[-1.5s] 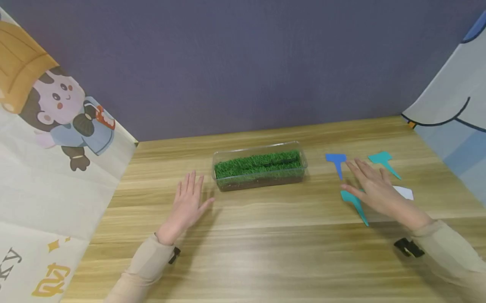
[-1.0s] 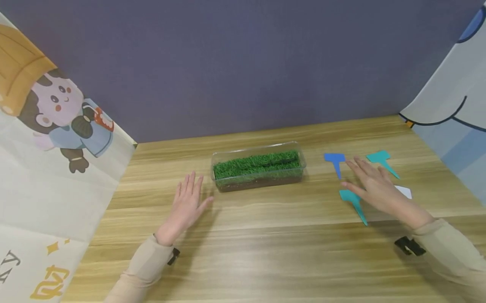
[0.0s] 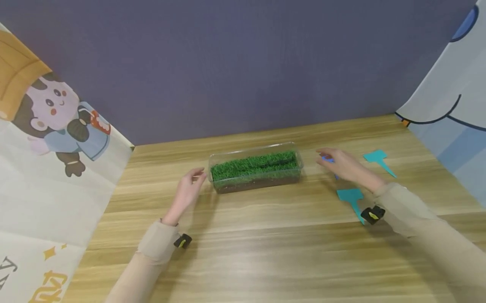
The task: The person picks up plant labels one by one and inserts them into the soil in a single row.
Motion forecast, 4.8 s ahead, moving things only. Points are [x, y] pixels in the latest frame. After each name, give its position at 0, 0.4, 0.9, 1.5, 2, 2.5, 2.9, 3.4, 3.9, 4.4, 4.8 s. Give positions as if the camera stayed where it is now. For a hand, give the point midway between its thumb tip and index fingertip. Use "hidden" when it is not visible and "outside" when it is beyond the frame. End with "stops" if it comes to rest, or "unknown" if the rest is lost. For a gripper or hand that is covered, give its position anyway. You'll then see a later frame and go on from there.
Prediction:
clear planter box with grass: [255, 169] [255, 169] [255, 169] [257, 171] [260, 177] [262, 183] [263, 186] [265, 189] stops
left hand: [205, 172] [209, 168] [210, 172] [212, 175] [213, 180] [214, 187] [214, 190] stops
right hand: [319, 154] [309, 152] [303, 156] [306, 160] [310, 165] [314, 173] [316, 176] [318, 179] [318, 180] [318, 180] [321, 171]

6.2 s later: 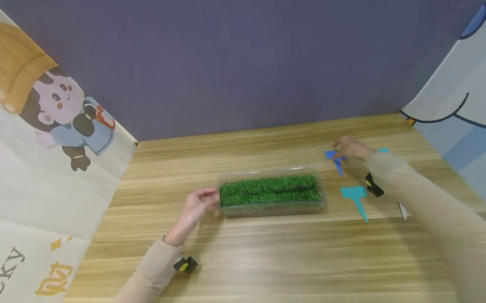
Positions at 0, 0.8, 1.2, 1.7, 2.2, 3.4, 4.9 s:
blue plant label: [336, 158] [337, 158] [337, 159] [338, 159] hidden [335, 154] [296, 140]

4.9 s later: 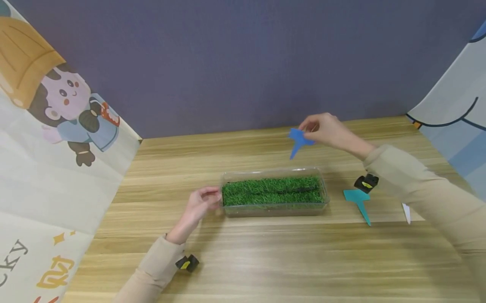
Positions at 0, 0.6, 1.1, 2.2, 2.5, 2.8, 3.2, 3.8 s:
blue plant label: [300, 141] [274, 150] [259, 158] [239, 175] [238, 177] [237, 179] [236, 182] [234, 185]
right hand: [306, 133] [278, 143] [262, 153] [239, 172] [239, 174] [238, 176] [237, 179] [234, 185]

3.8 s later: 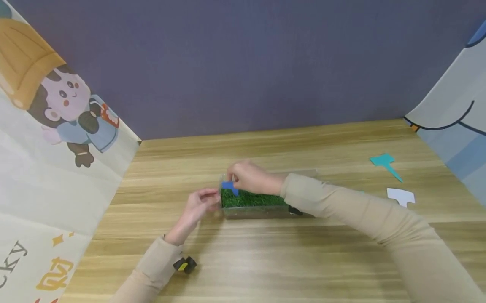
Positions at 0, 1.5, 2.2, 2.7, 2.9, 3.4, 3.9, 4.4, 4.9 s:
right hand: [234, 187] [232, 185] [256, 174] [288, 166] [300, 164] [322, 165] [337, 171] [348, 181] [350, 190]

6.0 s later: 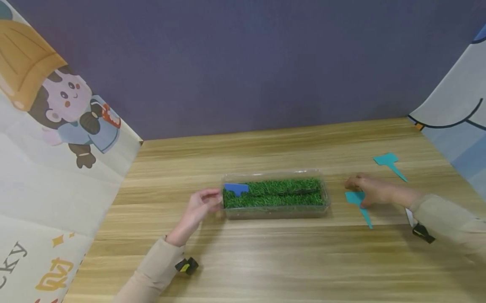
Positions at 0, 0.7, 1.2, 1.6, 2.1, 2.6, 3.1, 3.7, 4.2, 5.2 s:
teal plant label: [358, 200] [359, 200] [359, 199] [359, 197] [359, 195] [356, 193] [350, 183] [342, 172] [330, 167] [299, 167]
right hand: [355, 198] [359, 201] [360, 203] [361, 196] [362, 190] [359, 184] [356, 173] [350, 163] [340, 156] [305, 159]

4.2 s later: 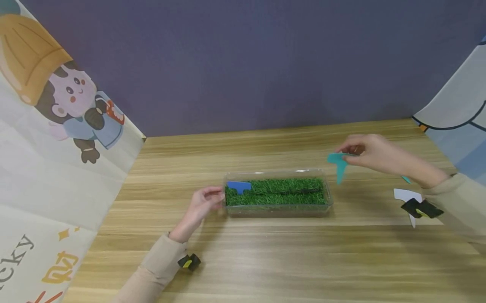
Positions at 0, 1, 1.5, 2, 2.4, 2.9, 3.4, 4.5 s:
teal plant label: [341, 163] [307, 163] [291, 166] [276, 170] [268, 174] [263, 178] [261, 182] [259, 185]
right hand: [343, 156] [308, 158] [292, 162] [276, 167] [268, 172] [263, 176] [261, 179] [261, 182]

